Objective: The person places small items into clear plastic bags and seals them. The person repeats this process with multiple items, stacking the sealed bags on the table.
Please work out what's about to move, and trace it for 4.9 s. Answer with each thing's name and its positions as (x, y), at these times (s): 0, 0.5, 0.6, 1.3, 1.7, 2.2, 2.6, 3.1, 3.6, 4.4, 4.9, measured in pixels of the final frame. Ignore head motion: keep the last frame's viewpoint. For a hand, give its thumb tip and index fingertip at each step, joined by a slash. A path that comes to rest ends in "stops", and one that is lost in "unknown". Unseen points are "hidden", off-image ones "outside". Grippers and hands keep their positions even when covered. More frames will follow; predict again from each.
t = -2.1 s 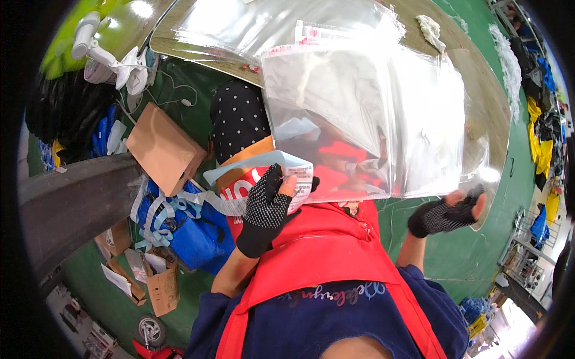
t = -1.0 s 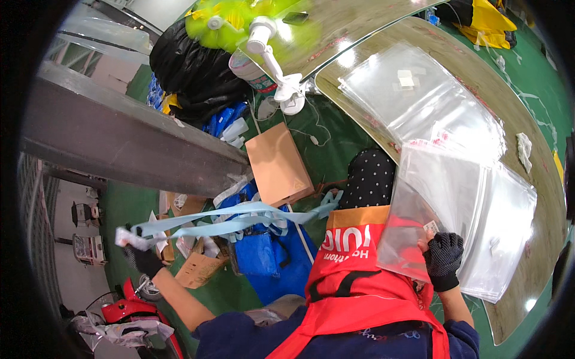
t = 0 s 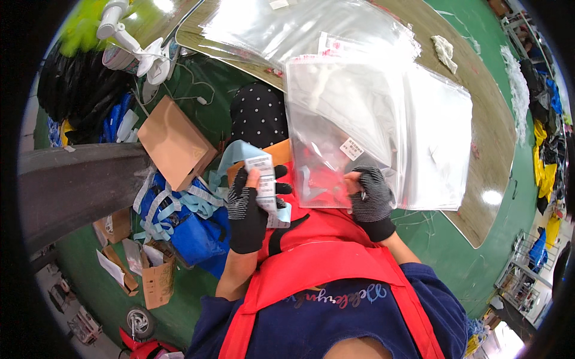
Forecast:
label strip with blue backing: (261, 178) (316, 183) (315, 182) (132, 203) (248, 185) (291, 186) (276, 184) (283, 189) (315, 178) (306, 193) (229, 177)
clear plastic bag: (343, 135) (435, 139) (435, 139) (435, 139) (435, 139) (435, 139) (435, 139) (435, 139) hidden hidden hidden
clear plastic bag: hidden (344, 128) (344, 128) (344, 128) (340, 134) (341, 136) (341, 134) (341, 135) (431, 140) stops
left hand: (251, 171)/(265, 163) (315, 185)/(319, 177) (317, 198)/(317, 183) (130, 196)/(139, 189) (235, 172)/(250, 169) (281, 173)/(295, 168) (267, 173)/(280, 168) (273, 176)/(289, 173) (310, 175)/(311, 162) (308, 211)/(304, 199) (225, 187)/(234, 183)
right hand: (347, 180)/(352, 179) (362, 182)/(373, 159) (331, 183)/(339, 158) (359, 151)/(363, 145) (339, 178)/(348, 171) (351, 180)/(349, 175) (346, 180)/(351, 176) (358, 180)/(355, 175) (454, 188)/(449, 178) (320, 204)/(318, 184) (364, 140)/(370, 142)

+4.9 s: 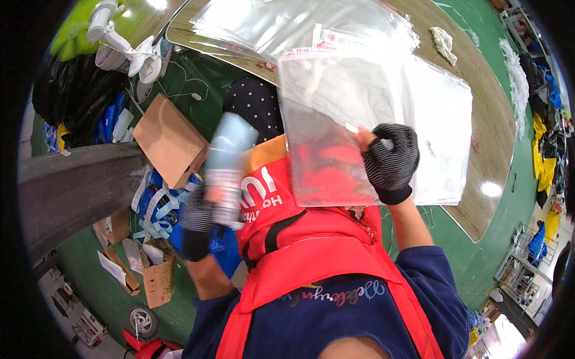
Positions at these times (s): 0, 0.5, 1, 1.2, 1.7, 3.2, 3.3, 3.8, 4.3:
label strip with blue backing: (225, 175) (210, 194) (298, 172) (309, 174) (302, 190) (257, 183) (261, 185) (284, 180) (306, 171)
clear plastic bag: (340, 128) (335, 129) (429, 136) (436, 135) (436, 135) (436, 135) (436, 135) (436, 135) hidden
clear plastic bag: hidden hidden (339, 129) (339, 129) (339, 129) (337, 132) (338, 133) (339, 132) (436, 136)
left hand: (220, 186)/(230, 181) (195, 193)/(207, 181) (293, 167)/(301, 162) (307, 174)/(314, 175) (303, 210)/(299, 189) (253, 185)/(262, 176) (256, 186)/(265, 177) (281, 178)/(291, 168) (303, 173)/(295, 161)
right hand: (363, 136)/(369, 137) (339, 180)/(341, 174) (440, 178)/(436, 171) (476, 218)/(487, 215) (315, 200)/(313, 178) (340, 196)/(347, 174) (344, 188)/(351, 177) (357, 180)/(356, 179) (482, 191)/(489, 187)

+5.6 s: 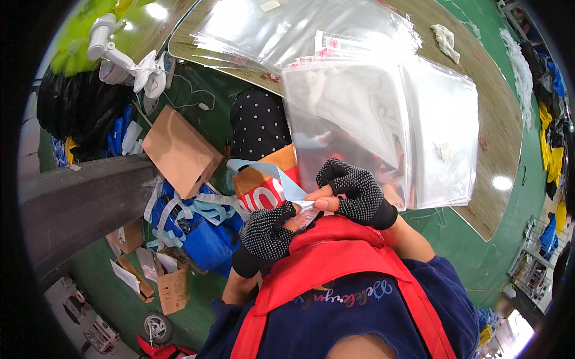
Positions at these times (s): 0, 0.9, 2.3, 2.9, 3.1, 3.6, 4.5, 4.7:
label strip with blue backing: (299, 202) (305, 189) (264, 186) (267, 190) (272, 193) (320, 179) (318, 206) (266, 182)
clear plastic bag: (346, 133) (345, 140) (442, 135) (442, 135) (442, 135) hidden hidden hidden
clear plastic bag: hidden hidden (347, 138) (344, 137) (344, 138) (439, 137) stops
left hand: (302, 217)/(298, 209) (298, 183)/(310, 175) (262, 202)/(264, 192) (263, 192)/(271, 180) (271, 192)/(279, 180) (318, 182)/(320, 175) (315, 220)/(308, 208) (268, 198)/(274, 192)
right hand: (317, 205)/(315, 195) (375, 182)/(369, 178) (358, 166)/(363, 166) (351, 194)/(356, 183) (355, 190)/(359, 186) (457, 178)/(461, 177) (334, 198)/(335, 185) (361, 156)/(368, 155)

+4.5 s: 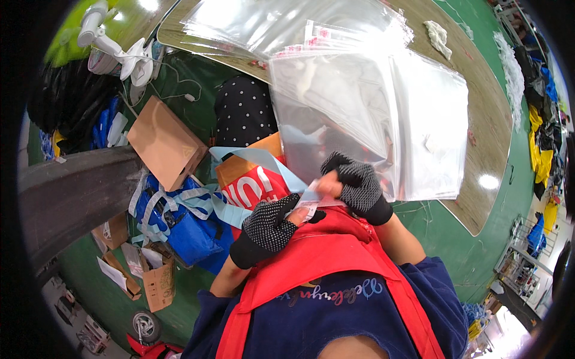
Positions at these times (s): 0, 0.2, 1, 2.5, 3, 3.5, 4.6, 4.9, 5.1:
label strip with blue backing: (304, 196) (251, 171) (291, 178) (249, 192) (300, 180) (311, 178) (261, 181) (274, 182) (266, 181)
clear plastic bag: (332, 126) (332, 126) (430, 133) (432, 129) (432, 129) hidden hidden hidden hidden
clear plastic bag: hidden hidden (330, 131) (332, 131) (351, 126) (434, 133) stops
left hand: (301, 210)/(293, 198) (253, 187)/(260, 181) (293, 176)/(305, 176) (236, 189)/(245, 179) (293, 173)/(303, 168) (307, 190)/(309, 180) (256, 177)/(263, 167) (269, 178)/(278, 166) (263, 177)/(273, 167)
right hand: (321, 187)/(322, 174) (349, 146)/(356, 145) (462, 188)/(464, 184) (337, 186)/(346, 173) (397, 167)/(396, 166) (322, 182)/(331, 158) (341, 185)/(343, 179) (347, 183)/(347, 179) (354, 177)/(355, 175)

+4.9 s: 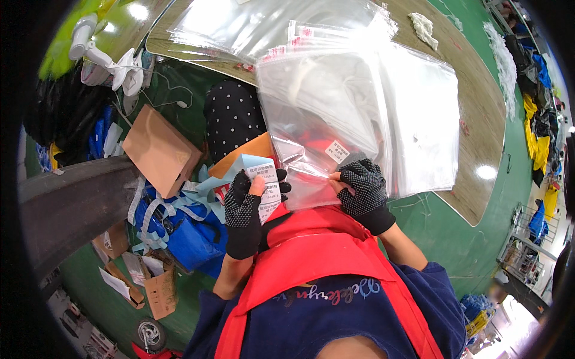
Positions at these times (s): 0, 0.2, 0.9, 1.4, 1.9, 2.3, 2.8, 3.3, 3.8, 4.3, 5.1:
label strip with blue backing: (263, 181) (256, 181) (299, 181) (297, 195) (247, 181) (275, 163) (281, 150) (273, 154) (249, 160) (291, 153) (318, 162)
clear plastic bag: (322, 128) (323, 129) (424, 123) (424, 123) (424, 123) (424, 123) (424, 123) hidden hidden hidden hidden
clear plastic bag: hidden hidden (321, 126) (321, 126) (321, 126) (323, 126) (349, 118) (408, 128) (423, 129) stops
left hand: (258, 178)/(267, 166) (252, 177)/(262, 167) (298, 199)/(298, 187) (299, 208)/(295, 198) (242, 169)/(253, 164) (270, 162)/(273, 155) (277, 145)/(282, 143) (271, 150)/(275, 145) (239, 150)/(243, 139) (284, 151)/(284, 124) (318, 155)/(322, 138)
right hand: (338, 180)/(337, 175) (345, 173)/(345, 171) (307, 186)/(314, 164) (306, 201)/(304, 189) (343, 163)/(349, 155) (338, 187)/(342, 175) (414, 159)/(401, 158) (432, 174)/(426, 168) (355, 185)/(363, 176) (338, 180)/(350, 175) (338, 191)/(366, 145)

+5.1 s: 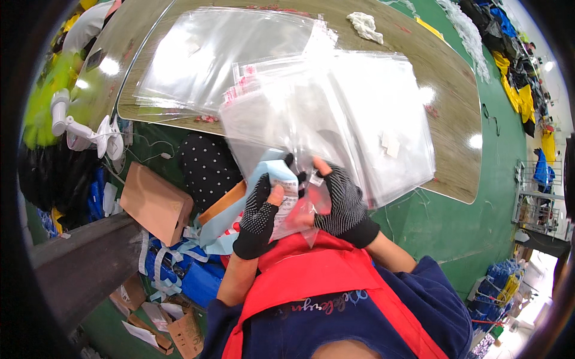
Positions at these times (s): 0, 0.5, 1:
label strip with blue backing: (284, 190) (272, 184) (261, 184)
clear plastic bag: (289, 154) (385, 128) (385, 128)
left hand: (280, 185)/(284, 167) (268, 184)/(276, 174) (256, 185)/(264, 174)
right hand: (309, 212)/(325, 163) (435, 74)/(435, 67) (309, 89)/(309, 71)

